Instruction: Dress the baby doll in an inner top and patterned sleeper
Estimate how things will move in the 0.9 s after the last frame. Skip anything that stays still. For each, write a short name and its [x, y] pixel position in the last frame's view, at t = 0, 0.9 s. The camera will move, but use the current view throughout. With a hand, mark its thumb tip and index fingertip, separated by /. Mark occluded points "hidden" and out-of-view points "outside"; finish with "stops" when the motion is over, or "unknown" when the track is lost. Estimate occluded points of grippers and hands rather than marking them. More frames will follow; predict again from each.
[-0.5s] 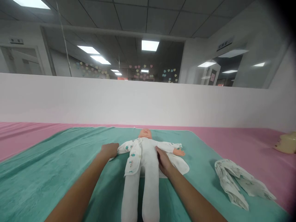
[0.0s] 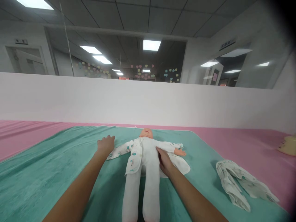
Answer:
white patterned baby top: [136, 154] [133, 162]
left hand: [111, 143]/[114, 141] [149, 156]/[147, 143]

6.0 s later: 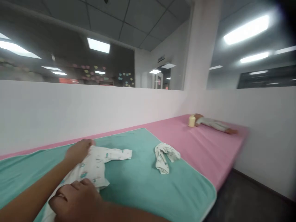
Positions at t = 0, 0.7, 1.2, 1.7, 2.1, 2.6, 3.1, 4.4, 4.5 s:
white patterned baby top: [88, 166] [79, 170] [80, 173] [75, 176] [75, 176] [81, 173] [83, 175] stops
white patterned baby pants: [164, 154] [164, 154] [164, 154] [164, 154] [164, 154] [164, 154] [164, 154] outside outside
right hand: [57, 217]/[52, 211] [81, 194]/[79, 180] [95, 176]/[97, 170] [82, 196]/[84, 175] [98, 190]/[79, 190] [108, 179]/[97, 178] [140, 168]/[136, 160] unknown

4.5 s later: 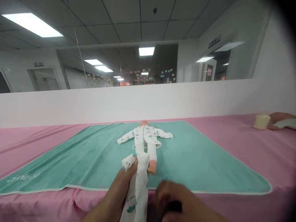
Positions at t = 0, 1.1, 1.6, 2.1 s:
white patterned baby pants: [137, 184] [145, 218] [153, 217] outside
left hand: [142, 167]/[147, 169] [120, 180]/[116, 191] [142, 170]/[142, 185] [140, 195]/[135, 196]

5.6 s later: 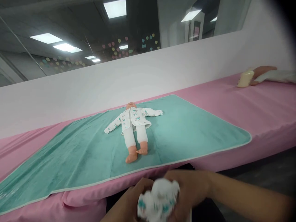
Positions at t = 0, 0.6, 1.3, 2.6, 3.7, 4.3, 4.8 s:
white patterned baby pants: [159, 201] [148, 171] [133, 169] [131, 151] [131, 142] [133, 141] [131, 138]
left hand: [161, 221]/[157, 189] [148, 172]/[145, 151] [136, 145]/[136, 145] [129, 130]/[133, 130] [124, 127]/[123, 130] [128, 134]/[130, 130] [121, 125]/[120, 122]
right hand: outside/[163, 214] [145, 173]/[142, 168] [143, 148]/[142, 149] [151, 132]/[149, 131] [149, 130]/[153, 128] [150, 124]/[149, 126] [150, 123]/[152, 129]

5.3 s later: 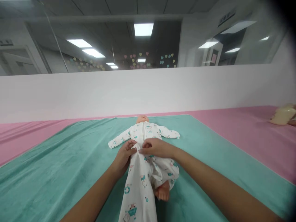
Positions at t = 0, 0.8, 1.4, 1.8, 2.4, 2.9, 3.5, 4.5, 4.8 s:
left hand: [139, 150]/[137, 145] [143, 151]/[148, 152] [148, 164]/[148, 163] [140, 149]/[147, 153] [142, 152]/[148, 151] stops
right hand: [144, 157]/[144, 153] [143, 145]/[142, 144] [146, 153]/[143, 150] [144, 171]/[141, 165] [146, 151]/[141, 150] [144, 160]/[138, 154] stops

